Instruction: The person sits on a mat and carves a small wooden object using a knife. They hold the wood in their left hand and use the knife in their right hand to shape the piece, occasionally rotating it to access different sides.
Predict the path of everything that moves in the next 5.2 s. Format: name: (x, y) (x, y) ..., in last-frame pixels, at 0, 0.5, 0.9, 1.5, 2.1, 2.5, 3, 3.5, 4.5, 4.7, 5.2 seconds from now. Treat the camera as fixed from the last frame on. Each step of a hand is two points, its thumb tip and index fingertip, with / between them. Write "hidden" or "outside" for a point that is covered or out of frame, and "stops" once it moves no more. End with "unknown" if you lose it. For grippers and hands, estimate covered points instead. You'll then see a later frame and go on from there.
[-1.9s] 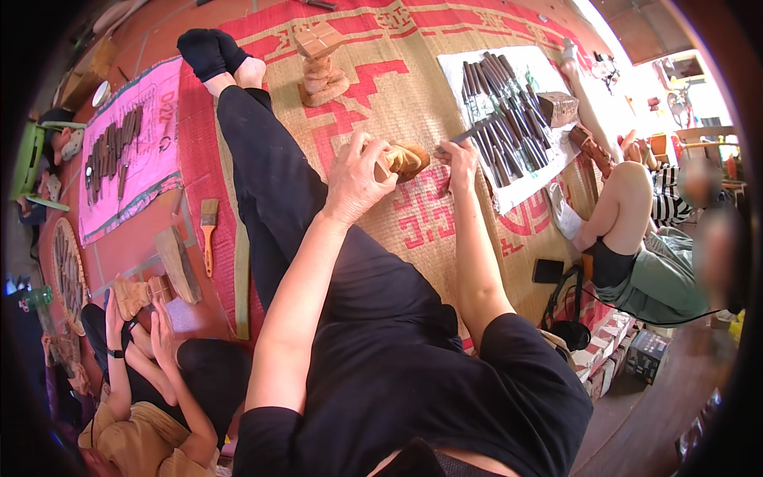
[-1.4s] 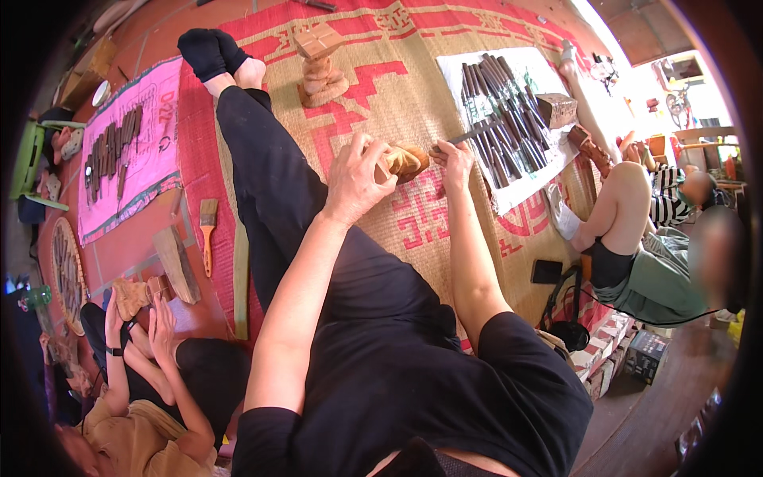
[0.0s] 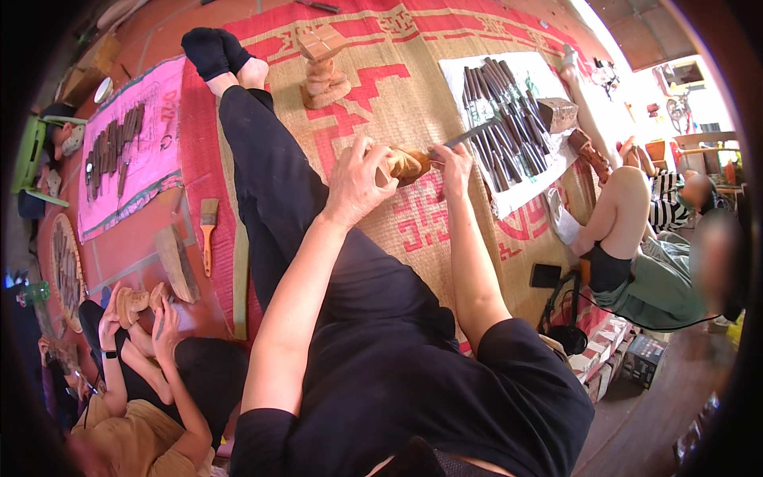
small carved wooden figure: (405, 165) (404, 166) (407, 166) (404, 165) (402, 166) (395, 168) (393, 171) (382, 157) stops
flat steel carving knife: (461, 137) (454, 133) (463, 136) (459, 142) (450, 135) (449, 137) (450, 147) (446, 153) (446, 152) (464, 159) (467, 148)
left hand: (392, 181)/(388, 157) (392, 183)/(390, 157) (393, 182)/(389, 157) (391, 179)/(388, 154) (392, 180)/(387, 153) (387, 157)/(345, 123) (374, 156)/(356, 144) (375, 157)/(352, 148) (372, 160)/(343, 133) stops
right hand: (437, 144)/(439, 146) (429, 147)/(430, 147) (434, 144)/(438, 148) (435, 149)/(438, 153) (426, 149)/(427, 150) (421, 151)/(425, 153) (423, 162)/(423, 159) (411, 158)/(413, 157) (416, 156)/(417, 157) (436, 153)/(436, 156) (434, 149)/(434, 151)

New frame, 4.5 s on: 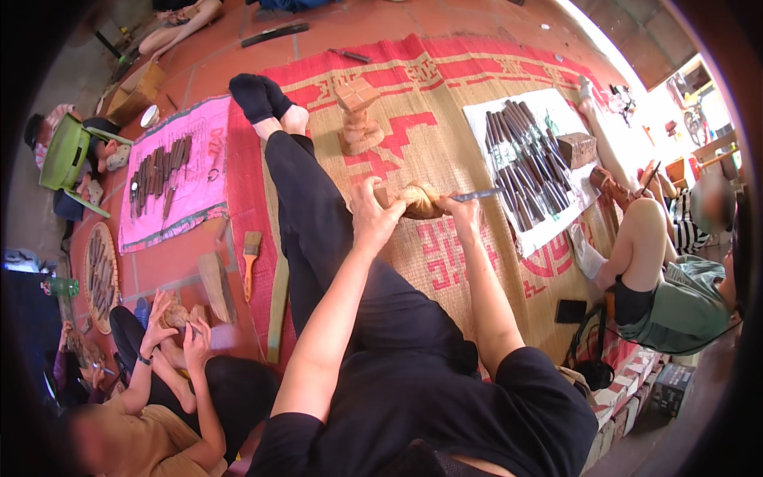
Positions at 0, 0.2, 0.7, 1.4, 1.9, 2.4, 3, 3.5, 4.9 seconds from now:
flat steel carving knife: (471, 196) (488, 201) (490, 191) (476, 189) (472, 184) (476, 187) (465, 181) (465, 176) (476, 187)
left hand: (403, 204)/(378, 179) (399, 202)/(376, 180) (398, 202)/(377, 179) (399, 203)/(377, 179) (401, 205)/(381, 183) (403, 205)/(382, 188) (405, 207)/(384, 189) (407, 207)/(386, 189) (411, 211)/(391, 191)
right hand: (444, 200)/(445, 201) (462, 197)/(463, 199) (460, 192)/(461, 195) (450, 190)/(453, 192) (444, 189)/(446, 189) (454, 187)/(456, 187) (436, 189)/(439, 188) (439, 185)/(441, 185) (448, 189)/(452, 189)

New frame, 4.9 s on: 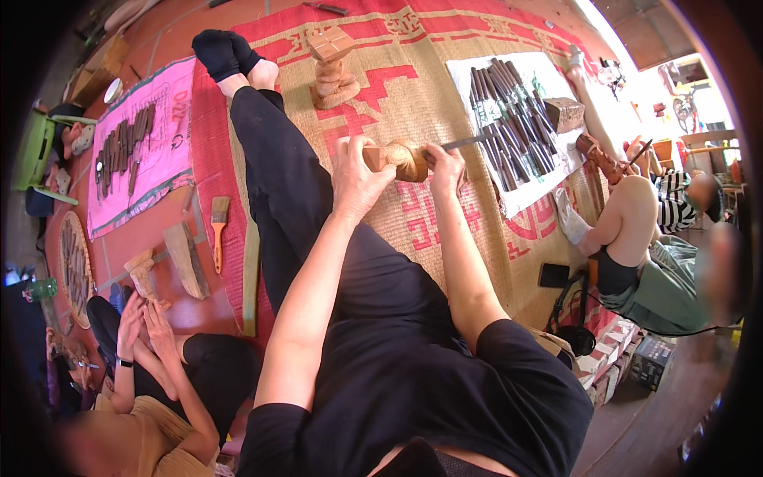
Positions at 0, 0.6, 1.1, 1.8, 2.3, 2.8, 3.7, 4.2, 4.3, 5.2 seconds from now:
small carved wooden figure: (398, 160) (397, 159) (398, 160) (397, 160) (396, 161) (401, 166) (401, 180) stops
flat steel carving knife: (459, 143) (469, 153) (465, 146) (449, 136) (447, 128) (447, 130) (444, 136) (448, 134) (459, 137) (430, 126)
left hand: (390, 167)/(369, 146) (388, 166)/(368, 146) (390, 167)/(368, 145) (392, 168)/(372, 145) (395, 170)/(374, 146) (402, 177)/(382, 150) (408, 213)/(391, 184) (410, 228)/(402, 194) (408, 231)/(403, 196) (416, 230)/(411, 206)
right hand: (429, 144)/(434, 144) (441, 145)/(444, 146) (440, 142)/(441, 143) (420, 144)/(421, 144) (417, 141)/(418, 141) (419, 142)/(422, 143) (421, 153)/(421, 151) (424, 145)/(424, 147) (434, 140)/(434, 142) (417, 148)/(418, 147)

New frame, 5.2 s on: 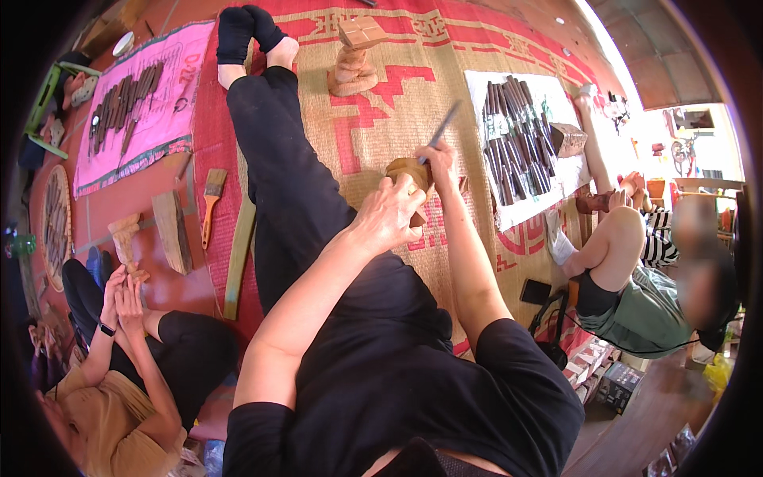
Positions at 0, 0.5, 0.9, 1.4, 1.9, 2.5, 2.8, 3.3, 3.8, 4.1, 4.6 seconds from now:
flat steel carving knife: (440, 130) (454, 129) (437, 126) (441, 122) (425, 125) (424, 123) (413, 126) (425, 128) (437, 134) (440, 135) (444, 131)
right hand: (423, 149)/(424, 149) (429, 145)/(430, 145) (419, 146)/(420, 146) (419, 142)/(423, 145) (411, 147)/(416, 151) (413, 147)/(417, 149) (406, 150)/(410, 153) (412, 151)/(415, 152) (424, 150)/(426, 153) stops

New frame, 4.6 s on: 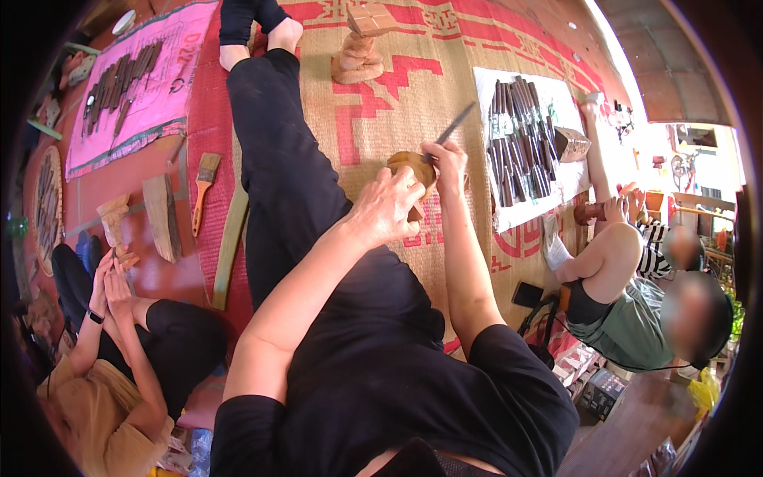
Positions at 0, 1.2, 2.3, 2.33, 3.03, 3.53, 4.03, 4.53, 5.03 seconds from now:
flat steel carving knife: (451, 129) (466, 156) (462, 151) (465, 150) (478, 146) (475, 144) (466, 140) (465, 142) (466, 148)
right hand: (429, 143)/(432, 146) (440, 163)/(442, 160) (442, 158)/(443, 154) (444, 157)/(444, 154) (452, 150)/(452, 148) (449, 149)/(450, 148) (444, 148)/(444, 147) stops

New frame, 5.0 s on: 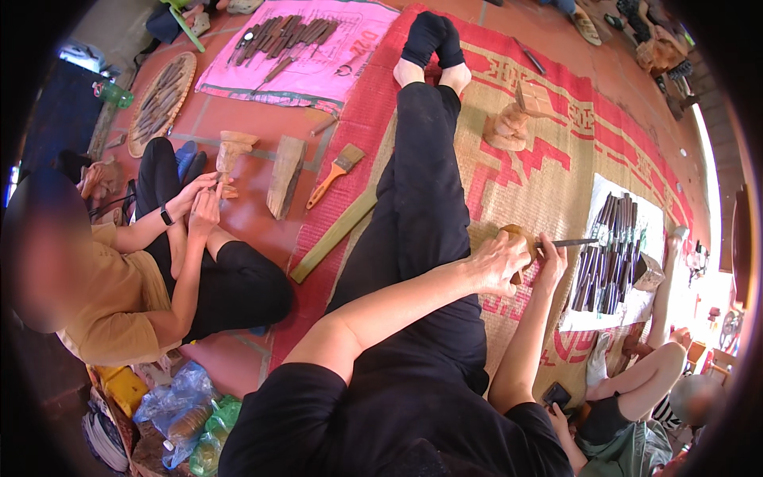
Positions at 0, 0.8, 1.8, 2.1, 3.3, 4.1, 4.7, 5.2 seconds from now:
flat steel carving knife: (566, 243) (572, 258) (568, 247) (572, 250) (574, 242) (558, 221) (574, 236) (569, 224)
right hand: (546, 239)/(548, 238) (555, 245)/(555, 244) (549, 240)/(550, 240) (553, 239)/(554, 239) (552, 237)/(553, 238) (539, 227)/(540, 227) (552, 230)/(553, 229) (548, 224)/(547, 222)

